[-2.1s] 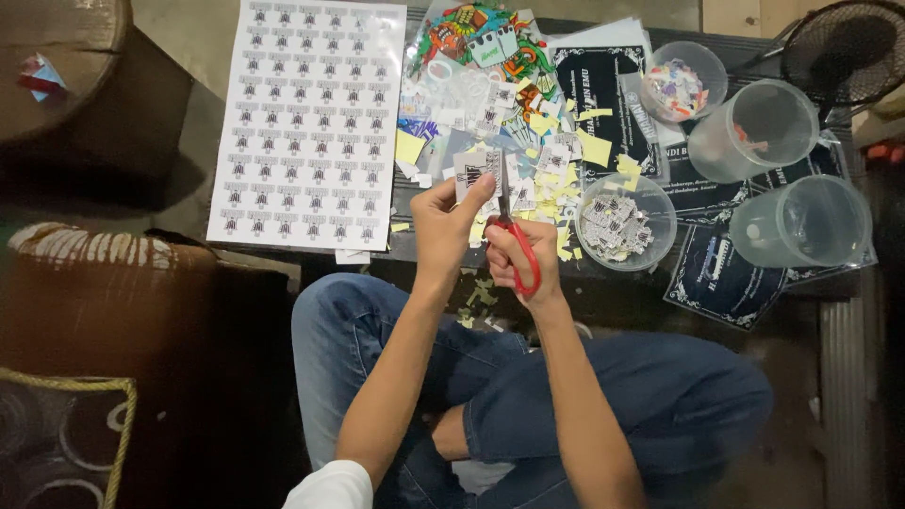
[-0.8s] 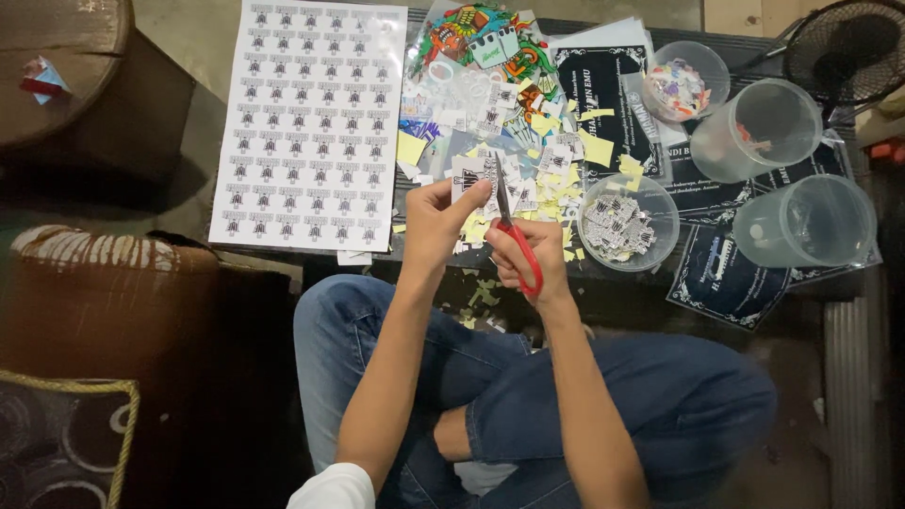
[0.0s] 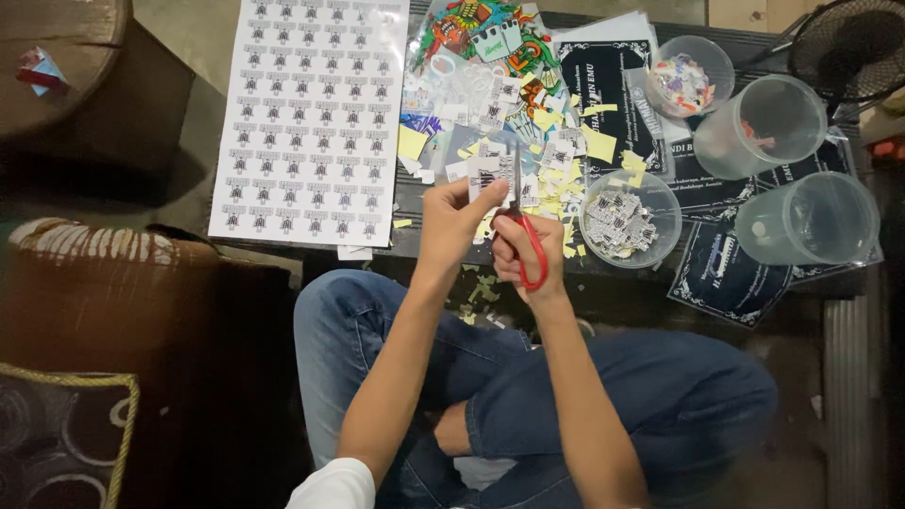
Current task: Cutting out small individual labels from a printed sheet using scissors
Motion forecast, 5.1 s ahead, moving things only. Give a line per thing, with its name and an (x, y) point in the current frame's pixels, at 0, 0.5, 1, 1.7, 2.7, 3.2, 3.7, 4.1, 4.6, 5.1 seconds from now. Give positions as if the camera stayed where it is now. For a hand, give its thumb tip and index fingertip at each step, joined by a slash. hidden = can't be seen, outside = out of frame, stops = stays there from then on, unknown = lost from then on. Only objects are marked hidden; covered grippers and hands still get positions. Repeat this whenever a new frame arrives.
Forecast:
red-handled scissors: (520, 218) (517, 217) (521, 217) (542, 198) (504, 225) (508, 221) stops
small white printed label: (492, 175) (487, 178) (494, 184) (496, 193) (466, 162) (472, 165) stops
left hand: (505, 188)/(497, 203) (500, 188)/(491, 206) (495, 179)/(491, 205) (501, 199)/(488, 208) (478, 163)/(483, 199) (482, 171)/(485, 204) (489, 172)/(488, 203) (492, 174)/(489, 205) (480, 165)/(479, 200) (488, 173)/(483, 202)
right hand: (495, 215)/(508, 250) (496, 215)/(512, 247) (501, 214)/(511, 249) (505, 209)/(511, 197) (489, 257)/(471, 213) (498, 251)/(478, 217) (499, 246)/(484, 217) (508, 234)/(488, 241) (498, 241)/(482, 224) (514, 226)/(490, 245)

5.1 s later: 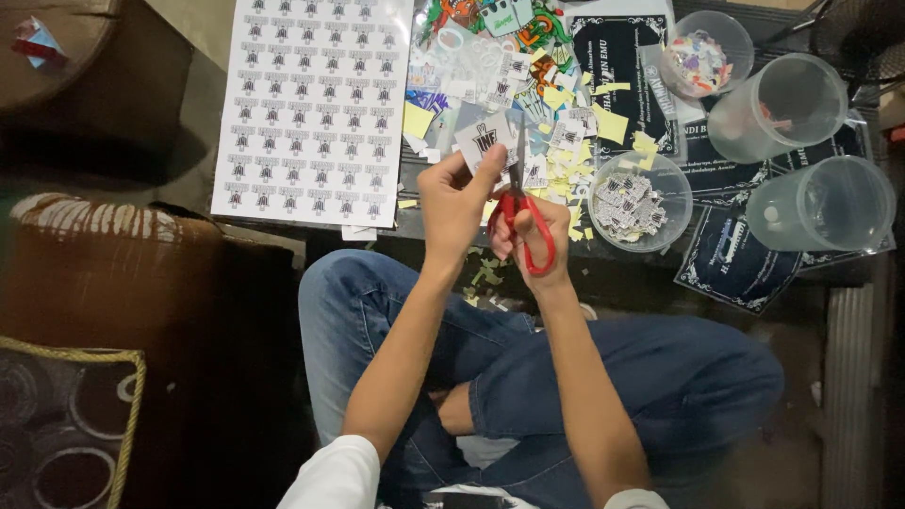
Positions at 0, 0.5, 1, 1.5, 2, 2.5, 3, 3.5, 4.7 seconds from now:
left hand: (496, 153)/(490, 184) (490, 149)/(489, 178) (505, 153)/(500, 161) (491, 148)/(495, 164) (476, 140)/(481, 155) (479, 143)/(482, 155) (475, 141)/(486, 161) (479, 146)/(484, 164) (501, 163)/(504, 177)
right hand: (523, 209)/(497, 228) (513, 210)/(492, 206) (515, 204)/(500, 211) (505, 207)/(495, 205) (489, 216)/(488, 220) (486, 213)/(490, 231) (482, 214)/(488, 228) (486, 217)/(487, 219) (502, 209)/(508, 242)

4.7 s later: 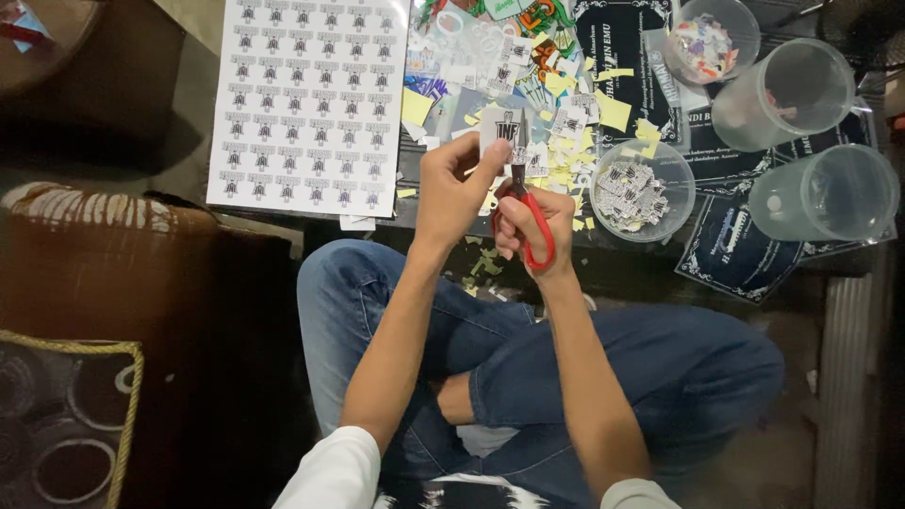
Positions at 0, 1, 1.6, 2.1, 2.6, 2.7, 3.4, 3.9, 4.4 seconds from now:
small white printed label: (503, 134) (502, 137) (502, 136) (519, 149) (496, 145) (491, 146) (494, 153) (505, 153) (503, 151)
left hand: (504, 149)/(506, 163) (496, 147)/(493, 171) (503, 148)/(498, 177) (513, 146)/(517, 148) (495, 138)/(495, 137) (489, 138)/(490, 137) (495, 145)/(496, 145) (502, 145)/(504, 146) (504, 144)/(504, 142)

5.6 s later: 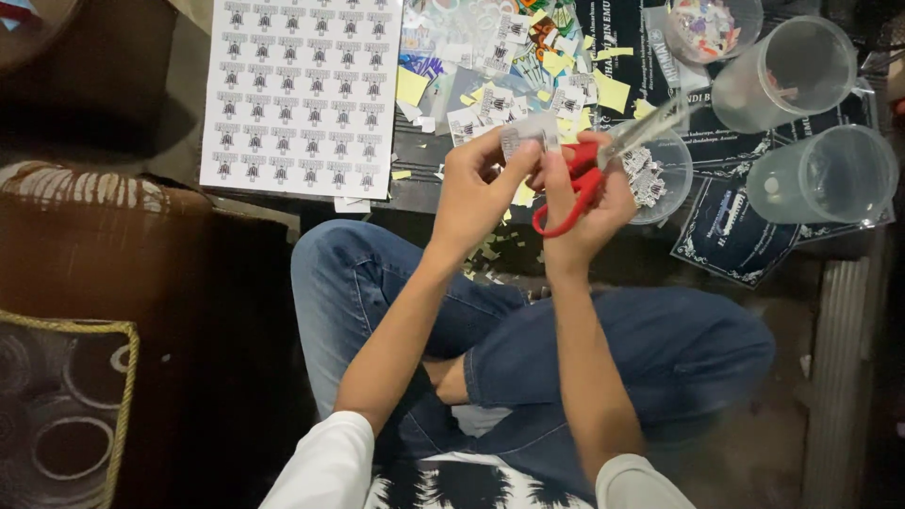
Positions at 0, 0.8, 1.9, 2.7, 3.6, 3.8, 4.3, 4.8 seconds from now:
red-handled scissors: (601, 156) (529, 188) (528, 185) (529, 184) (520, 180) stops
small white printed label: (529, 137) (501, 131) (497, 129) (499, 127) (489, 126) (493, 124) (510, 138) (512, 140)
left hand: (534, 146)/(538, 154) (501, 138)/(500, 167) (500, 135)/(503, 170) (502, 136)/(502, 174) (491, 133)/(489, 167) (501, 136)/(497, 171) (507, 147)/(506, 158) (512, 142)/(511, 153)
right hand: (548, 147)/(571, 134) (498, 207)/(502, 175) (509, 202)/(504, 194) (507, 205)/(516, 223) (502, 193)/(517, 219) (501, 190)/(519, 221) (506, 193)/(507, 217) (501, 186)/(510, 217)

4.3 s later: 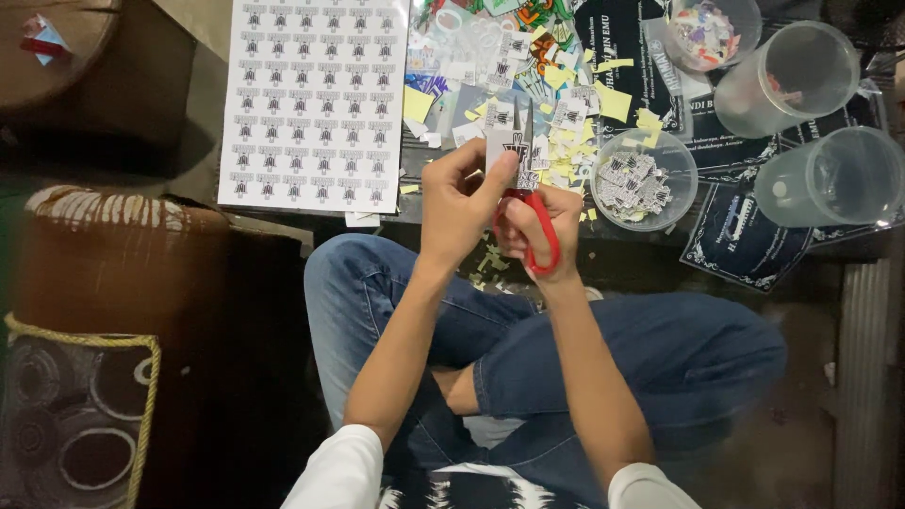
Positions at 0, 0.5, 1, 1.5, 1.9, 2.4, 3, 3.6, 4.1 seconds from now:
red-handled scissors: (526, 189) (527, 187) (517, 186) (570, 160) (533, 183) (514, 194) stops
small white printed label: (511, 150) (512, 152) (483, 139) (510, 165) (490, 144) (480, 147) (477, 128) stops
left hand: (508, 159)/(507, 169) (513, 154)/(512, 164) (476, 134)/(487, 143) (517, 162)/(510, 166) (499, 146)/(497, 170) (494, 144)/(492, 175) (479, 135)/(485, 169) stops
right hand: (508, 203)/(511, 226) (504, 196)/(513, 226) (493, 195)/(501, 223) (523, 176)/(534, 155) (499, 194)/(507, 172) (485, 210)/(490, 189) (489, 208)/(500, 220) stops

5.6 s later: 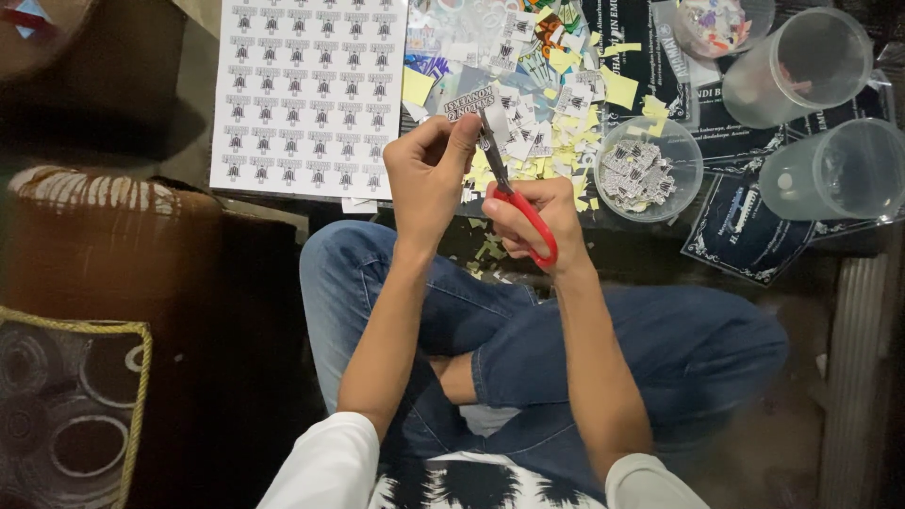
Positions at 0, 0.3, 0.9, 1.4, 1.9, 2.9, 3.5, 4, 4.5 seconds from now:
red-handled scissors: (506, 191) (509, 187) (513, 180) (515, 179) (553, 151) (618, 111) (564, 181) (550, 180) (547, 181)
small white printed label: (475, 113) (470, 113) (484, 126) (492, 127) (492, 121) (551, 111) (539, 109) (528, 105) (522, 106)
left hand: (473, 112)/(471, 159) (471, 119)/(471, 158) (487, 127)/(490, 143) (493, 127)/(494, 143) (502, 136)/(496, 150) (547, 114)/(536, 137) (540, 120)/(540, 155) (529, 119)/(538, 149) (526, 120)/(532, 151)
right hand: (486, 198)/(487, 213) (489, 195)/(495, 219) (491, 189)/(508, 224) (492, 183)/(503, 225) (534, 144)/(521, 168) (560, 122)/(578, 103) (527, 208)/(533, 184) (532, 213)/(534, 220) (528, 203)/(537, 220)

